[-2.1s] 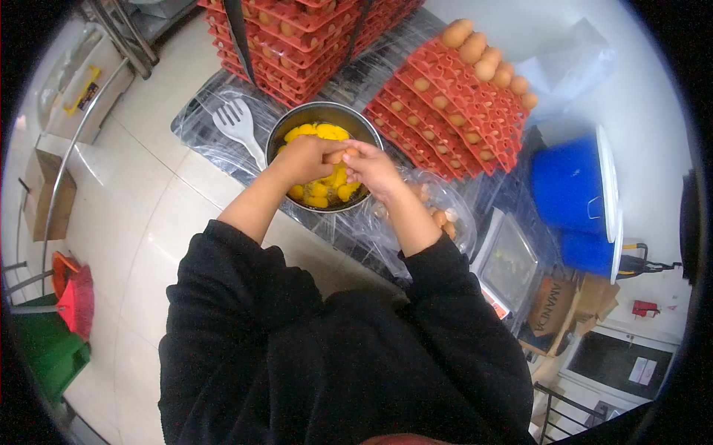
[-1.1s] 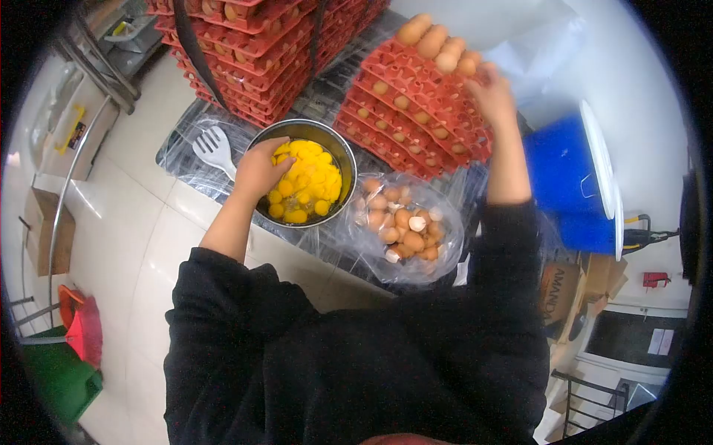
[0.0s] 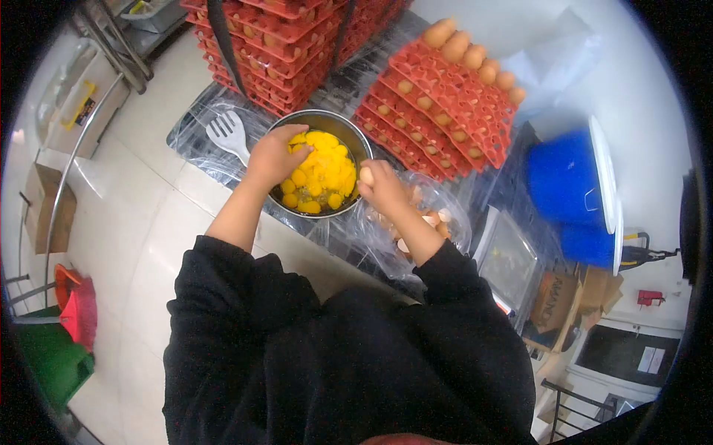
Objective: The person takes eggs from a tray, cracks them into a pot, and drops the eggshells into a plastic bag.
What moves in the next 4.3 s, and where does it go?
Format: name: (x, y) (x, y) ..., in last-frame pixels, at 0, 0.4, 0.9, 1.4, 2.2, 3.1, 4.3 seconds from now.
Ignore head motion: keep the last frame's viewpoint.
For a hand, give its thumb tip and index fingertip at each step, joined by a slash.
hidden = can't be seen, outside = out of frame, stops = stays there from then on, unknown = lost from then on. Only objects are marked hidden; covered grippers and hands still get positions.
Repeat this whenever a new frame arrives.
brown egg: (367, 176) (337, 158) (331, 162) (330, 156) hidden hidden hidden
brown egg: (453, 50) (453, 50) (453, 50) (453, 50) (453, 50) (388, 142) (326, 162)
left hand: (309, 148)/(305, 126) (329, 172)/(339, 145) (326, 172)/(335, 148) (312, 168)/(325, 148) (295, 138)/(286, 120) (282, 140)/(272, 127) (311, 177)/(327, 153)
right hand: (362, 180)/(368, 160) (341, 150)/(333, 147) (332, 152)/(322, 152) (327, 160)/(325, 150) (419, 227)/(423, 210) (386, 153)/(385, 126) (322, 165)/(324, 153)

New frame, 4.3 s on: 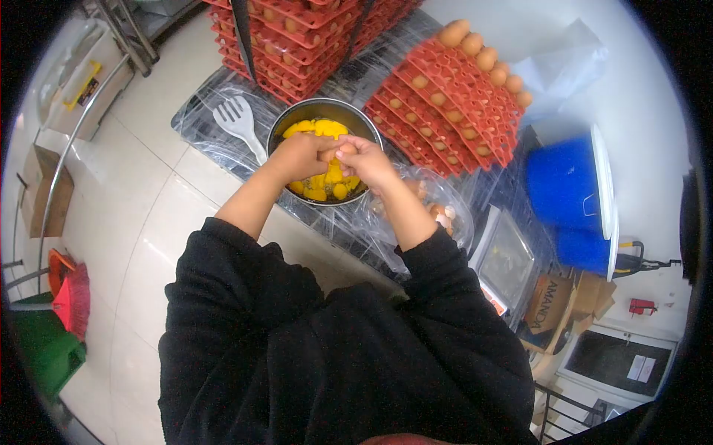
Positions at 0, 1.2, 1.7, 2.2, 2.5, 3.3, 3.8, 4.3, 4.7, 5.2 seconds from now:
brown egg: (451, 36) (457, 31) (411, 99) (375, 149) (354, 149) (342, 150) (425, 195) hidden hidden hidden
brown egg: (498, 76) (498, 76) (498, 76) (498, 76) (498, 76) (498, 76) (498, 76) (498, 76) (498, 72) (441, 126)
left hand: (323, 164)/(340, 141) (308, 129)/(301, 122) (297, 130)/(290, 121) (350, 158)/(356, 134) (349, 160)/(358, 135) (327, 164)/(341, 142) (322, 132)/(318, 109) (326, 136)/(324, 115) (320, 129)/(317, 113) (317, 128)/(314, 112)
right hand: (335, 152)/(336, 141) (451, 32)/(458, 20) (407, 109)/(409, 84) (372, 151)/(371, 141) (362, 134)/(350, 136) (335, 150)/(335, 144) (416, 211)/(411, 194) (434, 191)/(435, 182) (494, 72)/(497, 65) (435, 133)/(441, 117)

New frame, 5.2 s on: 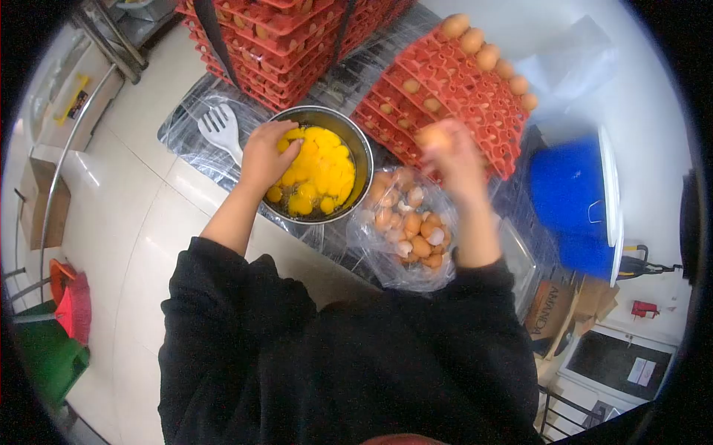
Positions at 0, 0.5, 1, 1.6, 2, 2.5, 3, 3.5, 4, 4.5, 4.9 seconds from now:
brown egg: (433, 138) (362, 176) (318, 164) (347, 153) hidden hidden hidden hidden hidden hidden hidden
brown egg: (529, 101) (529, 101) (529, 101) (529, 101) (529, 101) (527, 99) (418, 179) (403, 187) (378, 183) (351, 175) (328, 173)
left hand: (297, 143)/(294, 125) (311, 157)/(313, 133) (311, 175)/(321, 153) (310, 163)/(316, 137) (303, 155)/(305, 131) (304, 163)/(303, 142) (303, 154)/(300, 134) (297, 154)/(294, 131) (299, 155)/(296, 132) (318, 169)/(322, 139) (316, 185)/(326, 158)
right hand: (425, 148)/(434, 128) (352, 186)/(355, 165) (316, 161)/(309, 156) (343, 157)/(340, 145) (442, 223)/(447, 207) (521, 97)/(531, 90) (414, 196)/(416, 163) (412, 189)/(403, 168) (372, 191)/(378, 169) (357, 165)/(342, 164) (334, 161)/(323, 166)

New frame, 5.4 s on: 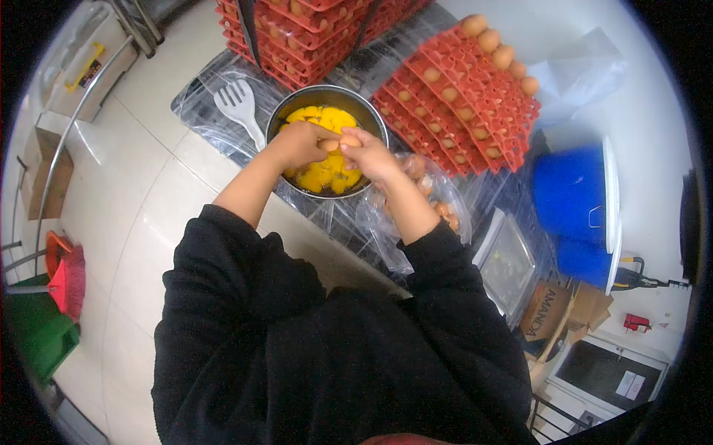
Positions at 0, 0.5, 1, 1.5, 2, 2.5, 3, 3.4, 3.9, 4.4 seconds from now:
brown egg: (339, 142) (367, 146) hidden hidden hidden hidden hidden hidden hidden hidden
brown egg: (502, 57) (502, 57) (502, 57) (502, 57) (379, 175) (360, 144) (331, 136) (363, 147) hidden hidden
left hand: (323, 154)/(338, 135) (357, 151)/(362, 125) (321, 116)/(317, 97) (313, 117)/(309, 100) (319, 117)/(312, 100) (346, 152)/(355, 125) (321, 144)/(332, 126) (325, 136)/(333, 114) (308, 111)/(308, 93) (301, 113)/(298, 96)
right hand: (339, 145)/(340, 133) (364, 143)/(358, 137) (474, 175)/(478, 162) (498, 53)/(503, 47) (378, 185)/(379, 161) (365, 134)/(351, 126) (340, 136)/(333, 132) (359, 130)/(351, 134) (465, 180)/(467, 169) (480, 36)/(483, 31)

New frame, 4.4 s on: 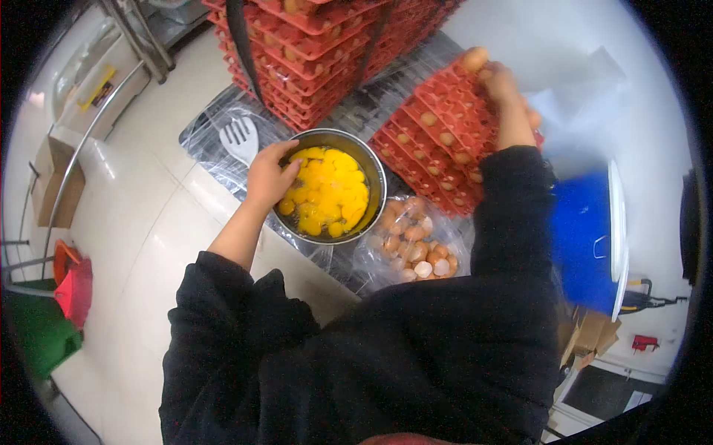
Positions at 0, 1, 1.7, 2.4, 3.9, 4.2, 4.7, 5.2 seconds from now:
brown egg: (487, 75) (384, 199) (341, 190) (391, 207) hidden hidden hidden hidden
brown egg: (474, 60) (474, 60) (474, 60) (474, 60) (378, 212) (359, 196) (339, 189) (379, 216)
left hand: (298, 162)/(295, 143) (335, 192)/(340, 165) (334, 197)/(346, 174) (310, 165)/(308, 141) (300, 160)/(296, 136) (353, 212)/(365, 181) (328, 202)/(346, 176) (338, 200)/(341, 169)
right hand: (481, 71)/(484, 64) (374, 207)/(381, 185) (345, 181)/(335, 179) (387, 209)/(383, 207) (372, 222)/(373, 199) (362, 192)/(356, 182) (335, 186)/(331, 181) (369, 222)/(366, 211)

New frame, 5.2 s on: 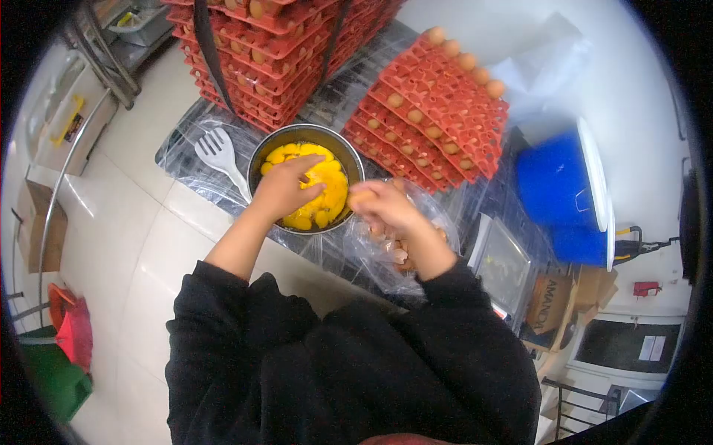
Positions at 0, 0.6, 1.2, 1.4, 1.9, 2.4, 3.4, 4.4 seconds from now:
brown egg: (495, 88) (496, 88) (379, 177) (359, 195) (346, 180) (319, 182) (422, 212) (426, 227)
left hand: (321, 187)/(320, 158) (306, 169)/(302, 151) (294, 167)/(289, 146) (299, 169)/(294, 149) (331, 195)/(336, 164) (312, 190)/(321, 165) (291, 157)/(286, 140) (287, 161)/(282, 145)
right hand: (354, 204)/(349, 195) (494, 84)/(502, 75) (371, 191)/(377, 163) (353, 207)/(357, 183) (348, 175)/(341, 164) (324, 171)/(313, 171) (430, 195)/(414, 208) (472, 70)/(478, 62)

